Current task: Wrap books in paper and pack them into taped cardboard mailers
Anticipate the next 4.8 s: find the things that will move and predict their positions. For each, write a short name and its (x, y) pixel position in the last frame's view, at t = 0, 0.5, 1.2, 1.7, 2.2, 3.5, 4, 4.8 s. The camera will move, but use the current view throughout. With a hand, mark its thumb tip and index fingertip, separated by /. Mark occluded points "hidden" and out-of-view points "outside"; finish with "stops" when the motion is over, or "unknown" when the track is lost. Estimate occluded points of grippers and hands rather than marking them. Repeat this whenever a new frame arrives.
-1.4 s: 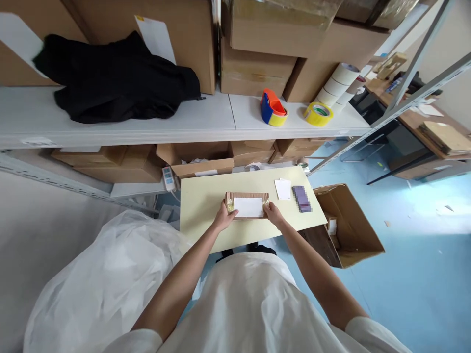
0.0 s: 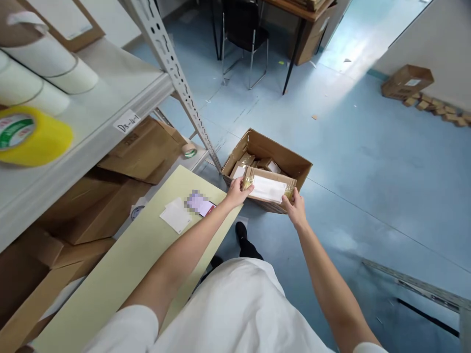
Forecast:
white shipping label: (269, 188) (250, 196) hidden hidden hidden hidden hidden hidden
taped cardboard mailer: (269, 187) (251, 194) hidden hidden hidden hidden hidden hidden
left hand: (252, 187)/(246, 179) (231, 212)/(219, 191) outside outside outside outside outside outside

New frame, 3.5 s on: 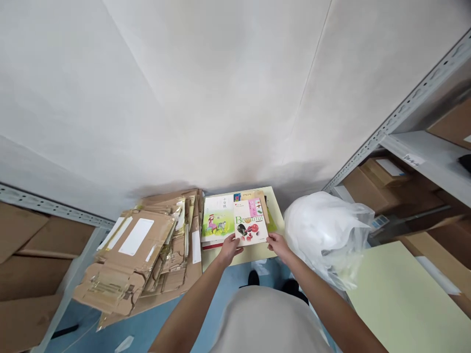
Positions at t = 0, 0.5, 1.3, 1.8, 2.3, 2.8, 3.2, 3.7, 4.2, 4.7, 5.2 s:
white and pink book with fruit cover: (250, 222) (273, 220) outside outside outside outside outside outside outside outside outside
left hand: (242, 235)/(242, 234) (262, 239)/(259, 231) outside outside outside outside outside outside outside unknown
right hand: (265, 236)/(263, 237) (297, 251)/(289, 244) outside outside outside outside outside outside outside outside outside

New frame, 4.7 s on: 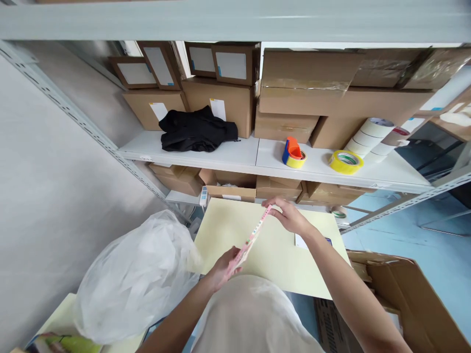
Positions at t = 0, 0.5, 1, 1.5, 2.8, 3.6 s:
white and pink book with fruit cover: (250, 240) (258, 228) (255, 231) (259, 235) (219, 216) (219, 214)
right hand: (269, 210)/(265, 209) (270, 208)/(264, 197) (277, 237)/(269, 223) (277, 244)/(271, 229) (228, 222)/(227, 218) (260, 233)/(262, 230)

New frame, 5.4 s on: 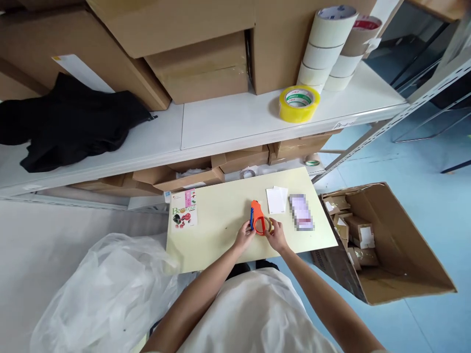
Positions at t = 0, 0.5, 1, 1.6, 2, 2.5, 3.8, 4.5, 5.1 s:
orange and blue tape dispenser: (258, 219) (261, 213) stops
translucent white wrapping sheet: hidden hidden hidden hidden hidden hidden outside (162, 266) (203, 243)
left hand: (257, 227)/(254, 218) (261, 226)/(260, 215) (250, 238)/(246, 229) (193, 308)/(193, 294) outside/(153, 350) (125, 308)/(127, 292) unknown
right hand: (266, 230)/(269, 219) (269, 223)/(273, 213) (272, 229)/(276, 218) (228, 254)/(228, 251) (171, 305)/(175, 300) (120, 282)/(117, 271) (14, 316)/(27, 275) (217, 249)/(227, 236) (239, 241)/(241, 240)

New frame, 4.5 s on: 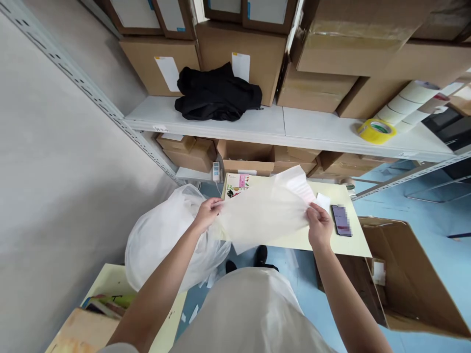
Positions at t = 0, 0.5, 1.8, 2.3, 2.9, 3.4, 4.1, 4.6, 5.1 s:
white and pink book with fruit cover: (238, 187) (238, 187) (237, 187) (241, 186) (278, 179) (278, 218) (277, 219) (286, 216) (270, 223)
translucent white wrapping sheet: (266, 209) (267, 214) (253, 217) (253, 217) (261, 217) (254, 219) (254, 216) (263, 221) (262, 224)
left hand: (224, 206)/(223, 203) (240, 213)/(237, 209) (227, 192)/(227, 191) (229, 190)/(228, 190) (252, 214)/(251, 202) (256, 230)/(258, 214) (265, 237)/(265, 223) (289, 226)/(284, 218) (263, 226)/(263, 223)
right hand: (308, 210)/(310, 206) (294, 223)/(294, 224) (245, 192)/(246, 191) (248, 193)/(249, 192) (287, 196)/(287, 192) (289, 231)/(287, 228) (283, 228)/(284, 223) (291, 225)/(291, 225) (272, 238)/(272, 227)

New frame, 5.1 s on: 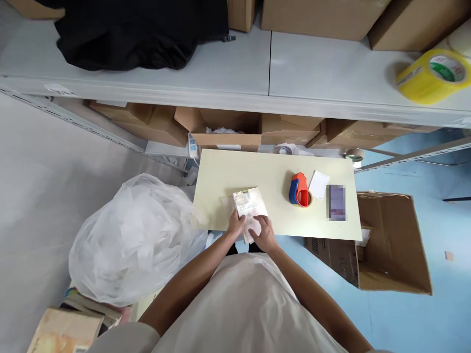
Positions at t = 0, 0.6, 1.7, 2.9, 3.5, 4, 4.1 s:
white and pink book with fruit cover: (251, 213) (259, 205) (236, 206) (221, 172) (218, 168) stops
translucent white wrapping sheet: (243, 213) (254, 205) (236, 206) (222, 172) (218, 168) stops
left hand: (244, 215)/(245, 210) (251, 216)/(248, 204) (223, 205)/(232, 211) (214, 183)/(211, 185) (213, 192)/(208, 187) (207, 228)/(209, 222) (204, 232)/(204, 225)
right hand: (253, 230)/(254, 218) (267, 218)/(273, 208) (224, 220)/(229, 210) (231, 195)/(237, 184) (233, 198)/(243, 186) (264, 239)/(266, 230) (261, 234)/(261, 225)

